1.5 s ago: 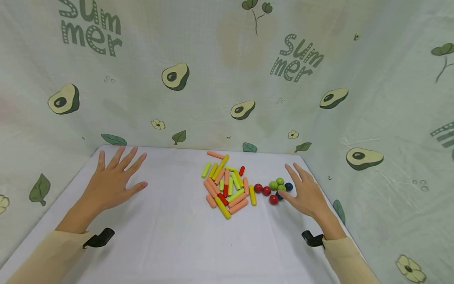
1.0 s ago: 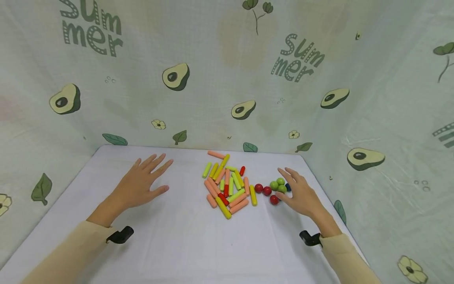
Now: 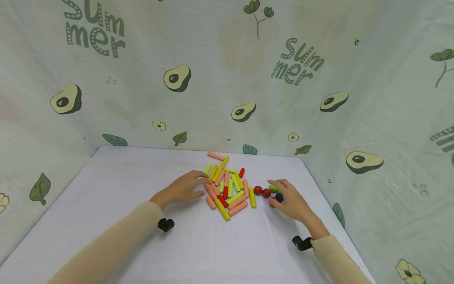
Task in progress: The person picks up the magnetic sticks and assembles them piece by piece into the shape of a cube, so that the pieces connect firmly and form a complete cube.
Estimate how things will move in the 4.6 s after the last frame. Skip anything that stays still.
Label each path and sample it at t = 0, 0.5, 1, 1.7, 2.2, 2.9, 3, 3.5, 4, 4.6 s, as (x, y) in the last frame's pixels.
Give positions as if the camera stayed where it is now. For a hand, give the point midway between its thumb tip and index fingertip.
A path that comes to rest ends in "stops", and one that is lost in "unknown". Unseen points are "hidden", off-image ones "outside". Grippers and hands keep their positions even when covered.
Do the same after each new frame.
long pink magnetic stick: (210, 192) (212, 194) (210, 195) (208, 197) (207, 195) (201, 190) (199, 190) (195, 190) (186, 195) (187, 199)
red magnetic ball: (273, 201) (273, 201) (274, 201) (274, 201) (274, 201) (272, 202) (271, 202) (270, 202) (264, 200) (252, 204)
long yellow magnetic stick: (222, 209) (222, 209) (221, 208) (221, 208) (219, 206) (213, 198) (211, 198) stops
left hand: (207, 191) (211, 197) (208, 197) (211, 199) (211, 201) (204, 194) (203, 195) (198, 193) (189, 198) (190, 203)
right hand: (271, 193) (268, 198) (270, 203) (271, 205) (273, 204) (272, 205) (272, 205) (271, 205) (265, 203) (253, 207)

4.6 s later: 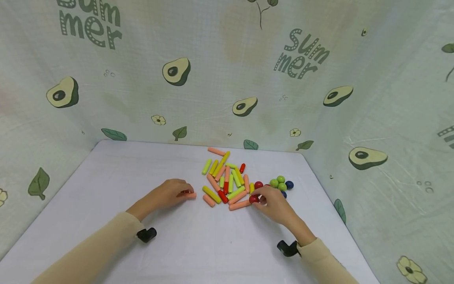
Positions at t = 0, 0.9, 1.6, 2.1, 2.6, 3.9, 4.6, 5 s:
long pink magnetic stick: (187, 195) (192, 206) (197, 210) (198, 212) (197, 214) (193, 218) stops
red magnetic ball: (253, 200) (228, 212) (215, 213) (213, 212) (211, 209) (203, 200) (204, 202) (201, 201)
short pink magnetic stick: (209, 200) (209, 200) (209, 200) (209, 200) (209, 200) hidden (202, 190) (199, 188)
left hand: (190, 199) (194, 210) (199, 214) (200, 216) (199, 218) (201, 204) stops
right hand: (254, 203) (227, 215) (212, 216) (210, 215) (210, 212) (201, 202) (210, 197) (212, 197)

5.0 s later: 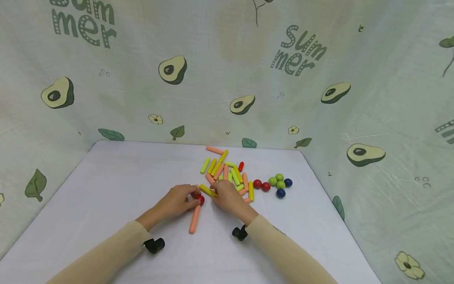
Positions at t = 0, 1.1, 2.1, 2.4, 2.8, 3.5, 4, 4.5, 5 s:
long pink magnetic stick: (195, 219) (192, 217) (191, 219) (188, 219) (185, 220) (184, 220) (182, 220) stops
red magnetic ball: (199, 200) (194, 198) (193, 198) (190, 198) (189, 198) (188, 197) stops
long yellow magnetic stick: (209, 191) (211, 201) (208, 201) (206, 199) (204, 200) (204, 199) (203, 199) (202, 199) (199, 200)
red magnetic ball: (265, 186) (265, 186) (265, 186) (265, 186) (265, 186) (266, 185) (267, 186) (240, 190) (216, 199)
right hand: (210, 195) (214, 204) (211, 202) (208, 202) (207, 202) (261, 186) (266, 188) (239, 193) (214, 201)

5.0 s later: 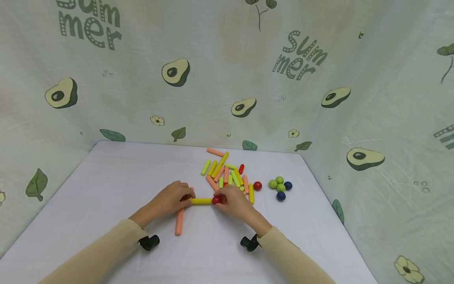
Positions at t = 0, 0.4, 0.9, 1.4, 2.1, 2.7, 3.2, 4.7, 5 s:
long pink magnetic stick: (179, 221) (179, 222) (184, 225) (186, 224) (187, 229) (190, 231) (198, 230) stops
red magnetic ball: (185, 198) (184, 199) hidden hidden (172, 217) (172, 223) (178, 226) (181, 231) (181, 231)
long yellow magnetic stick: (201, 201) (201, 202) (196, 200) (193, 199) (187, 203) (184, 207) (186, 209) (185, 213) (185, 213)
red magnetic ball: (216, 201) (216, 201) (210, 195) (207, 191) (198, 191) (194, 192) (193, 192) (188, 193) (187, 194)
long pink magnetic stick: (244, 204) (244, 204) (244, 204) (244, 204) (244, 204) (244, 204) (244, 204) (238, 207) (234, 205)
left hand: (192, 205) (191, 206) (187, 207) (183, 208) (185, 202) (190, 195) stops
right hand: (214, 203) (213, 204) (210, 197) (206, 193) (197, 193) (195, 194) (194, 195) (240, 211) (237, 208)

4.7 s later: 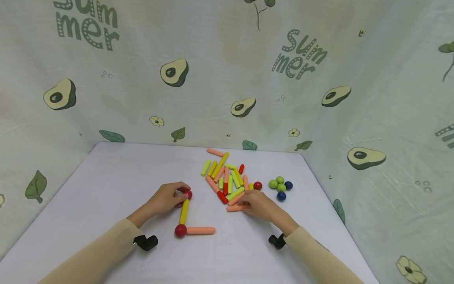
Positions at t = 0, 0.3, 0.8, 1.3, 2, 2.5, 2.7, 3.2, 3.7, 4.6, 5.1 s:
long pink magnetic stick: (237, 208) (234, 206) (214, 198) (206, 197) (203, 197) (203, 197) (203, 198) (202, 198) (201, 198) stops
red magnetic ball: (258, 185) (258, 185) (258, 185) (258, 185) (258, 185) (258, 185) (258, 185) (258, 186) (258, 186) (251, 184) (221, 195)
right hand: (240, 211) (237, 209) (215, 202) (207, 200) (205, 199) (203, 199) (206, 198) (242, 184) (260, 186) (251, 186) (221, 198)

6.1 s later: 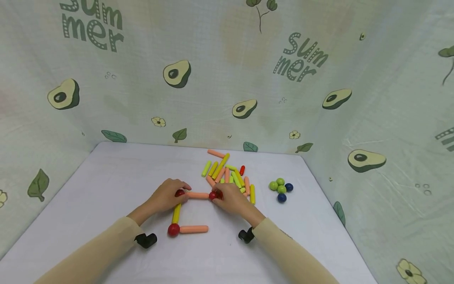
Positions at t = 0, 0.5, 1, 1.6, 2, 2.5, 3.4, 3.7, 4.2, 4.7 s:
long yellow magnetic stick: (177, 213) (178, 206) (180, 199) stops
green magnetic ball: (273, 185) (273, 185) (273, 185) (273, 185) (274, 185) (274, 185) (255, 195) (241, 206) (222, 222) (215, 225)
left hand: (189, 196) (197, 212) (196, 232) stops
right hand: (211, 199) (212, 198) (212, 197) (215, 193) (254, 184) (272, 187) (253, 198) (239, 209) (220, 225) (213, 228)

